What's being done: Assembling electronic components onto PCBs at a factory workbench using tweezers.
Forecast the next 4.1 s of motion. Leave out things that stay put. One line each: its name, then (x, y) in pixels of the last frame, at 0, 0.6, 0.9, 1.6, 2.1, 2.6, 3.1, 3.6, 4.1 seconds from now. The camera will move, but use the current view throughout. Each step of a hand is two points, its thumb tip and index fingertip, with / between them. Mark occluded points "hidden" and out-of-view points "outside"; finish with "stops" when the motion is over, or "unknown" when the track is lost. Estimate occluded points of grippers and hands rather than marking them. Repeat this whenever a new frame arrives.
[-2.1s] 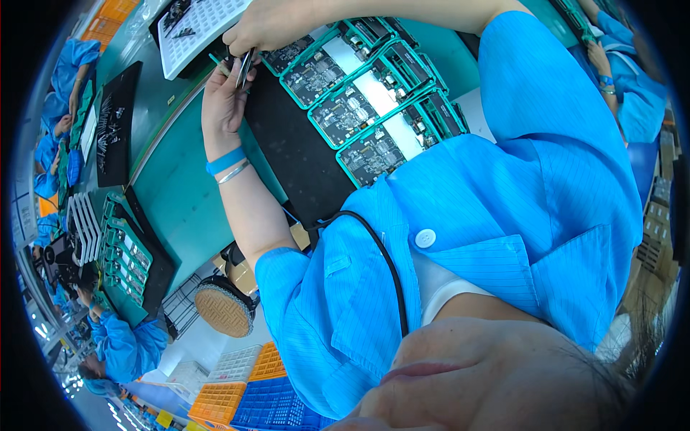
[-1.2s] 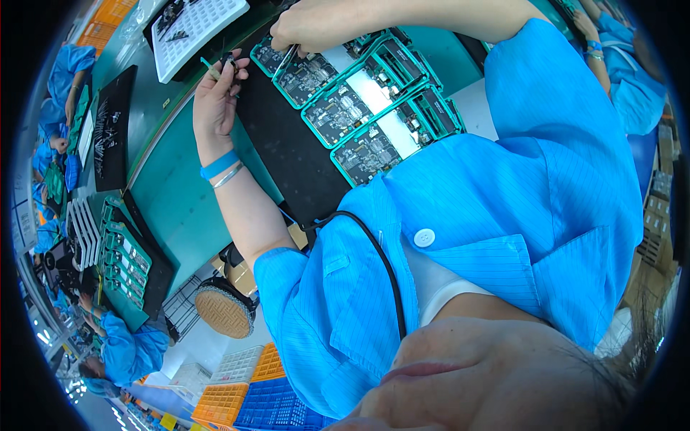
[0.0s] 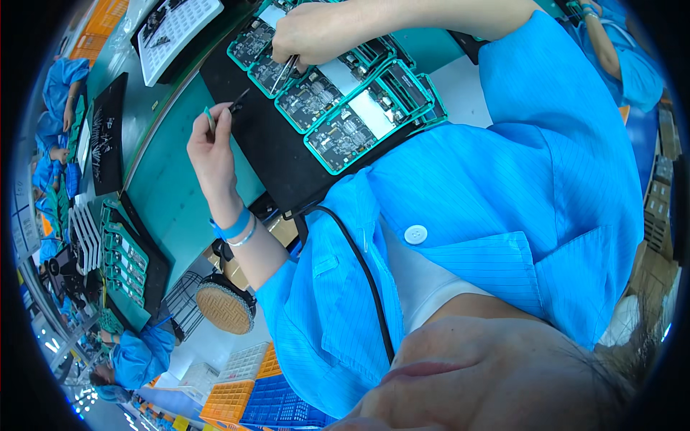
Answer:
metal tweezers: (285, 73) (283, 88) (268, 61) (308, 46) (317, 49) (325, 55) (330, 57) (338, 65) (338, 64)
thin green pick tool: (209, 117) (251, 154) (297, 139) (316, 137) (333, 138) (336, 144) (302, 147) (295, 146) (337, 154)
bunch of small black components: (237, 103) (276, 130) (318, 120) (331, 114) (334, 112) (333, 114) (316, 128) (318, 135) (333, 119)
left hand: (226, 110)/(228, 106) (269, 137)/(267, 132) (307, 129)/(306, 123) (324, 124)/(320, 118) (323, 130)/(328, 116) (318, 138)/(331, 115) (313, 134)/(304, 128) (319, 141)/(305, 135) (313, 147)/(333, 120)
right hand: (301, 60)/(300, 57) (294, 68)/(290, 62) (288, 71)/(287, 54) (315, 61)/(319, 45) (328, 65)/(331, 47) (337, 71)/(339, 52) (340, 64)/(346, 48) (346, 71)/(353, 55) (347, 69)/(352, 54)

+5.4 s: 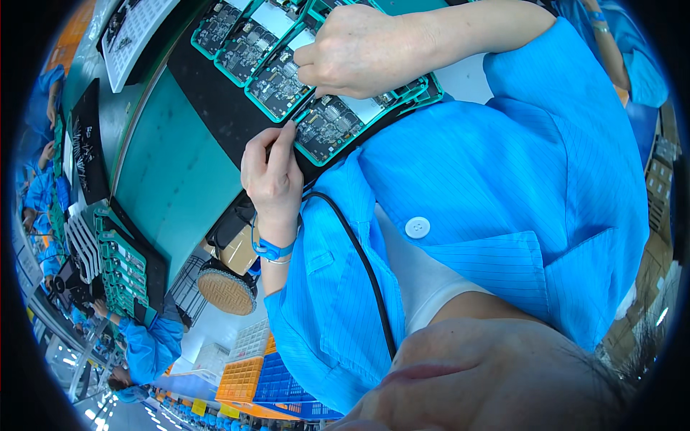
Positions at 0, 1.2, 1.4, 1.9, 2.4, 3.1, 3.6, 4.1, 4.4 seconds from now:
metal tweezers: (309, 97) (300, 105) (308, 99) (307, 100) (263, 57) stops
thin green pick tool: hidden hidden hidden (308, 122) (250, 77) (260, 76) stops
left hand: (283, 141)/(289, 126) (282, 145)/(292, 126) (285, 143)/(295, 123) (282, 142)/(298, 126) (243, 85)/(240, 82) (249, 95)/(252, 83) (250, 101)/(254, 87) stops
right hand: (327, 84)/(324, 70) (325, 83)/(321, 76) (326, 81)/(320, 72) (324, 81)/(318, 74) (282, 40)/(286, 28) (285, 44)/(283, 36) (285, 43)/(287, 33) stops

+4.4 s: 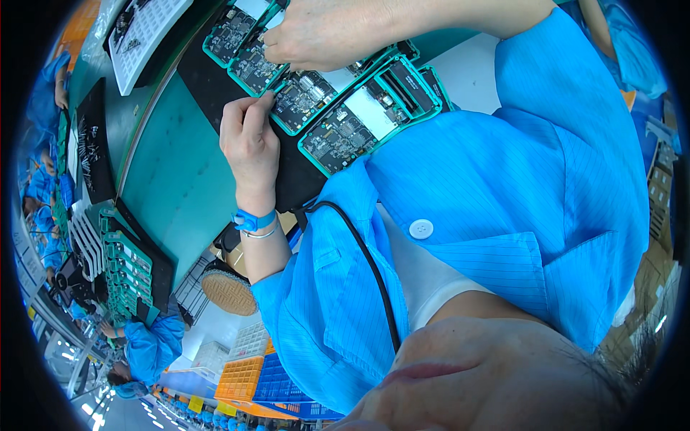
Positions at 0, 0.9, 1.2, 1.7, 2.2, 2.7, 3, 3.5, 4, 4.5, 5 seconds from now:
metal tweezers: (279, 73) (238, 46) stops
thin green pick tool: (277, 89) (229, 60) (234, 59) (241, 58) (239, 58) (239, 58) (240, 58) (240, 58) (240, 58) (239, 59) hidden
left hand: (263, 111)/(271, 96) (222, 68)/(221, 65) (228, 63)/(226, 60) (234, 70)/(234, 65) stops
right hand: (304, 56)/(303, 45) (260, 24)/(262, 15) (262, 23)/(263, 15) (263, 22)/(262, 11) (262, 22)/(263, 11) (259, 22)/(261, 12) (258, 22)/(256, 13) (254, 25)/(252, 17) (260, 23)/(256, 13) (258, 24)/(252, 16) (253, 26)/(249, 20)

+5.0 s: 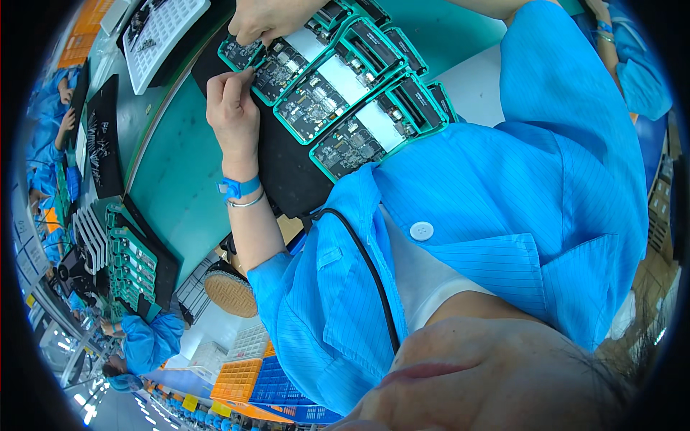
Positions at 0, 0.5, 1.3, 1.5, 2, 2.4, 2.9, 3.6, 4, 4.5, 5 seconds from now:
metal tweezers: (258, 51) (257, 51) (230, 19) (232, 23) (235, 24) (235, 25) (237, 25) outside (385, 27) (353, 10) (346, 7)
thin green pick tool: hidden hidden (224, 34) (226, 36) (230, 40) hidden hidden (195, 129) (215, 157) (222, 164) (216, 169)
left hand: (246, 77)/(249, 74) (245, 78)/(247, 78) (218, 45)/(215, 43) (222, 47)/(219, 45) (225, 50)/(223, 48) (225, 50)/(224, 48) (225, 50)/(224, 47) (213, 126)/(194, 123) (242, 141)/(236, 127) (243, 145)/(230, 132) (241, 143)/(227, 130)
right hand: (270, 35)/(266, 29) (270, 37)/(264, 29) (241, 8)/outside (241, 10)/outside (245, 17)/(240, 4) (246, 16)/(241, 3) (247, 17)/(241, 5) outside (386, 44)/(380, 47) (363, 43)/(365, 46) (339, 35)/(341, 40)

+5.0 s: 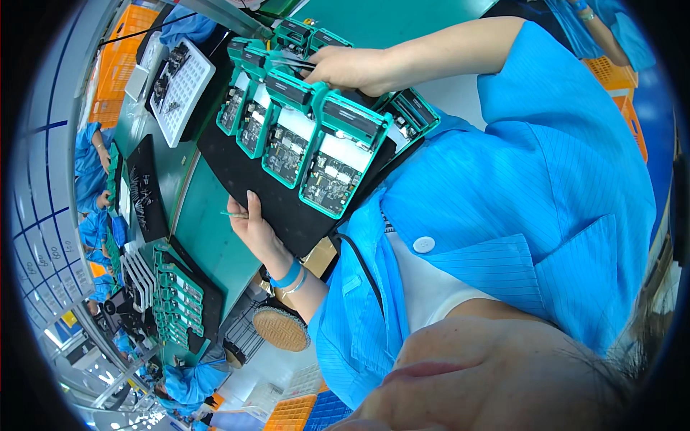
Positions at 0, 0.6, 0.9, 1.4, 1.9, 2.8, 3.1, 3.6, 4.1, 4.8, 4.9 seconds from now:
metal tweezers: (294, 64) hidden hidden hidden hidden hidden hidden hidden hidden (199, 114) (207, 118)
thin green pick tool: (233, 213) (259, 62) (332, 20) (167, 138) (184, 182) (190, 157) (190, 157) (191, 163) (179, 170) (195, 140) (194, 144)
black foam tray with four green PCB housings: (286, 153) (365, 22) (410, 4) outside outside outside outside outside hidden hidden hidden
bunch of small black components: hidden hidden hidden hidden hidden (170, 65) (172, 66) (169, 74) (158, 90) (220, 127) (222, 132)
left hand: (249, 191)/(238, 182) (289, 55)/(288, 66) (347, 21)/(344, 30) (175, 124)/(174, 121) (182, 174)/(183, 172) (188, 152)/(188, 152) (189, 154)/(188, 153) (189, 159)/(190, 156) (179, 155)/(177, 149) (205, 127)/(213, 113) (207, 128)/(214, 112)
right hand: (296, 89)/(302, 92) outside outside outside outside (176, 53)/(180, 50) (173, 53)/(177, 52) (170, 66)/(174, 63) (162, 87)/(164, 83) (209, 121)/(200, 111) (214, 117)/(207, 112)

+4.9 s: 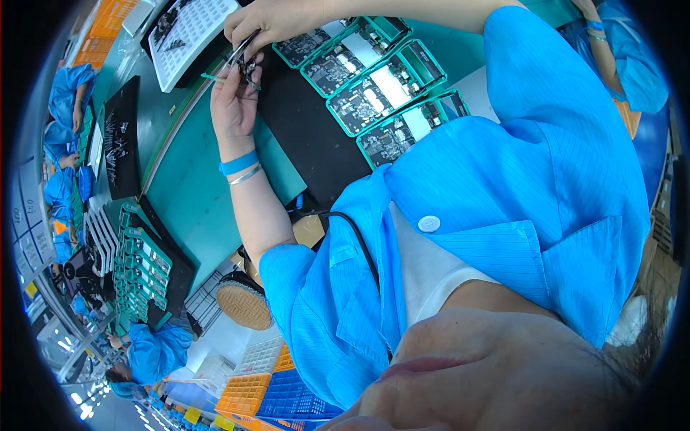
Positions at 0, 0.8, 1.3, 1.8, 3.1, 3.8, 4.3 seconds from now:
metal tweezers: (241, 48) (283, 13) (283, 18) (252, 70) (301, 40) (351, 60) (342, 83)
thin green pick tool: (211, 77) (209, 76) (212, 76) (221, 74) (232, 70) (259, 118) (305, 147)
bunch of small black components: (248, 71) (238, 69) (238, 67) (252, 81) (266, 60) (276, 102) (315, 115)
left hand: (235, 61)/(246, 47) (224, 65)/(239, 52) (227, 65)/(243, 53) (238, 64)/(251, 57) (260, 67)/(269, 59) (284, 105)/(285, 91) (315, 128)/(311, 116)
right hand: (251, 50)/(244, 42) (297, 19)/(295, 12) (299, 17)/(299, 15) (250, 62)/(241, 56) (304, 41)/(300, 34) (354, 69)/(356, 59) (354, 75)/(349, 66)

